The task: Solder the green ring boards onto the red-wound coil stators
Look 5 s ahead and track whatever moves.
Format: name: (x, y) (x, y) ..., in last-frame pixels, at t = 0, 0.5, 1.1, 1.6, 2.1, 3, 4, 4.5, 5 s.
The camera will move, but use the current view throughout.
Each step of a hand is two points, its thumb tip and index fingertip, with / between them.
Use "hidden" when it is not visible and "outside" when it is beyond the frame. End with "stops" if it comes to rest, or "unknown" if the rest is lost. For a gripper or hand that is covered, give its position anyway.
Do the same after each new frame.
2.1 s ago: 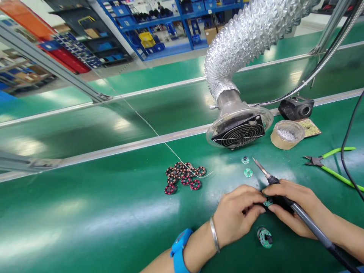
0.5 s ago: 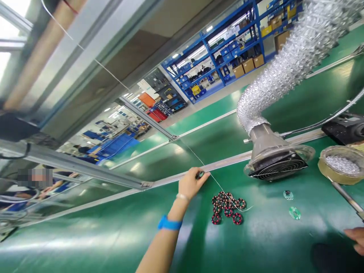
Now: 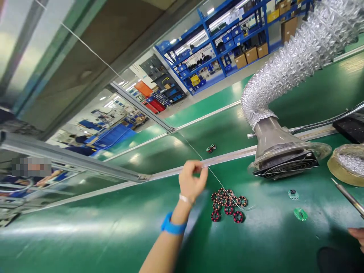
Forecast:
red-wound coil stator: (239, 217) (252, 228) (272, 254) (334, 272) outside outside (345, 271) outside outside
green ring board: (300, 215) (300, 215) (300, 215) (300, 215) (300, 215) (300, 215) (300, 215) (302, 215) outside
black round fixture: (334, 260) (334, 260) (336, 264) (334, 262) (339, 267) (342, 271) (345, 271) outside outside
left hand: (211, 168)/(211, 170) (254, 240)/(254, 231) (269, 253)/(288, 239) outside/(344, 268) (323, 272)/outside outside outside (302, 217)/(304, 211) (318, 252)/(335, 261)

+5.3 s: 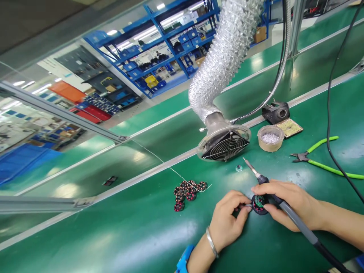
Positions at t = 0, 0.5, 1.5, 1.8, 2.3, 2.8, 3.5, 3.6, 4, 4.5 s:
soldering iron: (280, 202) (277, 210) (277, 210) (278, 213) (294, 212) (294, 222) (294, 222) (296, 219) (274, 210) (275, 209)
left hand: (249, 207)/(252, 206) (251, 209)/(253, 210) (253, 208)/(254, 211) (249, 207)/(251, 210) (248, 207)/(252, 211) (248, 208)/(252, 212) (247, 208)/(252, 211) (247, 207)/(252, 211) (248, 210)/(253, 214) (254, 211)/(256, 217)
right hand: (270, 203)/(255, 195) (269, 209)/(252, 206) (266, 209)/(250, 205) (267, 210)/(251, 208) (283, 213)/(266, 199) (283, 218)/(270, 217) (284, 220)/(271, 217) (287, 219)/(274, 215) (264, 201)/(250, 201) (263, 202)/(249, 202)

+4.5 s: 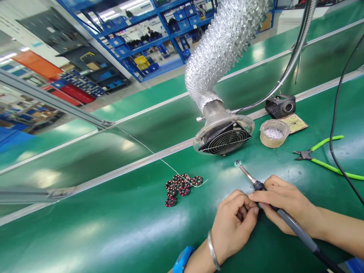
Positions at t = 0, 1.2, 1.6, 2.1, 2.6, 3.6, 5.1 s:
soldering iron: (279, 210) (303, 219) (302, 219) (304, 215) (303, 217) (304, 213) (305, 213)
solder wire: (160, 158) (160, 158) (160, 158) (160, 158) (160, 158) (160, 158) (171, 146)
left hand: (253, 209)/(255, 216) (249, 210)/(251, 213) (250, 209)/(251, 214) (249, 210)/(251, 214) (251, 209)/(251, 213) (250, 208)/(251, 212) (241, 214)/(248, 216)
right hand: (265, 202)/(250, 201) (296, 226)/(282, 223) (294, 225)/(281, 223) (297, 222)/(282, 215) (293, 222)/(279, 218) (296, 218)/(280, 211) (295, 220)/(284, 216)

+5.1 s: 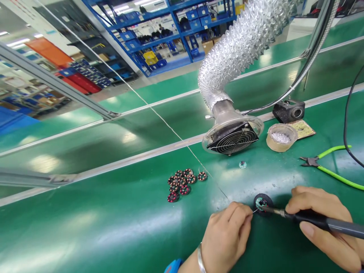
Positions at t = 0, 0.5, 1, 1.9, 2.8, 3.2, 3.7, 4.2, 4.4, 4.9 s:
soldering iron: (313, 219) (310, 219) (313, 218) (311, 220) (314, 217) (308, 204) (285, 207) (286, 212) (284, 216) (284, 222)
solder wire: (182, 140) (180, 142) (175, 143) stops
left hand: (245, 215)/(252, 217) (245, 213)/(251, 218) (246, 213)/(251, 215) (251, 211)/(254, 218) (251, 210)/(254, 218) (267, 219)/(260, 205) (259, 217)/(257, 214) (265, 212)/(260, 216) (263, 212)/(258, 217) (256, 209)/(255, 216)
right hand: (302, 225)/(291, 220) (298, 224)/(288, 221) (302, 225)/(290, 219) (299, 225)/(289, 221) (304, 223)/(291, 213) (288, 200)/(279, 190) (270, 206)/(261, 198) (272, 206)/(259, 204) (273, 209)/(258, 210) (275, 220)/(258, 215)

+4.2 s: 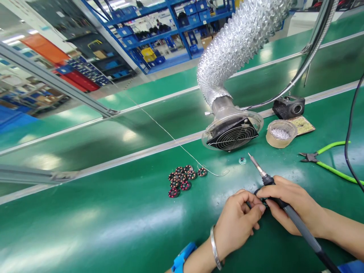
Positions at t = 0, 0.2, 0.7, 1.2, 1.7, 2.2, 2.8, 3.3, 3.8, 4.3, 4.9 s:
soldering iron: (284, 206) (282, 210) (282, 216) (304, 212) (307, 217) (308, 218) (297, 205) (290, 201) (286, 206) (288, 201) (285, 198)
red-wound coil stator: hidden hidden hidden (263, 201) (263, 201) (263, 201) (263, 201) (267, 201) (263, 202) (261, 202) (240, 214)
green ring board: (264, 202) (264, 201) (264, 200) (263, 199) (263, 199) (263, 199) (263, 199) (270, 199) (264, 202) (262, 200) (240, 213)
left hand: (264, 207)/(259, 211) (262, 207)/(257, 211) (255, 204)/(254, 210) (256, 206)/(256, 211) (254, 206)/(256, 211) (254, 206)/(256, 212) (253, 204)/(255, 211) (260, 206)/(261, 205) (255, 206)/(257, 205) (268, 213)/(265, 212) (205, 191)/(211, 183)
right hand: (271, 200)/(258, 199) (272, 203)/(257, 204) (273, 213)/(257, 209) (290, 212)/(272, 196) (298, 220)/(282, 214) (297, 220)/(283, 216) (281, 202)/(268, 191) (276, 203)/(264, 194) (270, 204)/(259, 198) (277, 202)/(263, 193) (275, 199)/(263, 190)

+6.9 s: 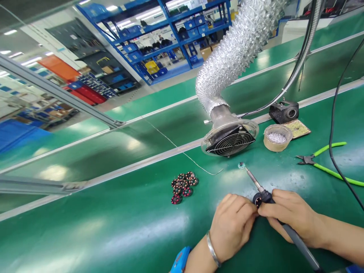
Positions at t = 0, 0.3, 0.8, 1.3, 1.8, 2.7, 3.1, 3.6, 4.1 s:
soldering iron: (281, 220) (296, 204) (279, 204) (289, 195) (293, 207) (281, 208) (282, 205) (282, 206) (285, 214)
green ring board: (241, 165) (241, 165) (241, 165) (242, 170) (264, 192) (260, 210) (261, 206) (263, 206) (260, 207)
copper-red coil stator: (259, 202) (261, 204) (262, 204) (263, 205) (263, 205) (260, 212) (261, 207) (262, 209) hidden
left hand: (254, 211)/(257, 216) (247, 210)/(250, 208) (247, 206)/(251, 209) (240, 170)/(243, 168) (261, 209)/(263, 184) (251, 207)/(258, 204) (259, 211)/(260, 206) (257, 207)/(259, 210) (254, 205)/(255, 209)
right hand: (270, 213)/(260, 216) (278, 206)/(273, 202) (270, 206)/(262, 203) (275, 194)/(268, 189) (277, 200)/(266, 197) (268, 212)/(258, 205) (269, 208)/(259, 204) (271, 208)/(259, 204) (271, 208)/(258, 208)

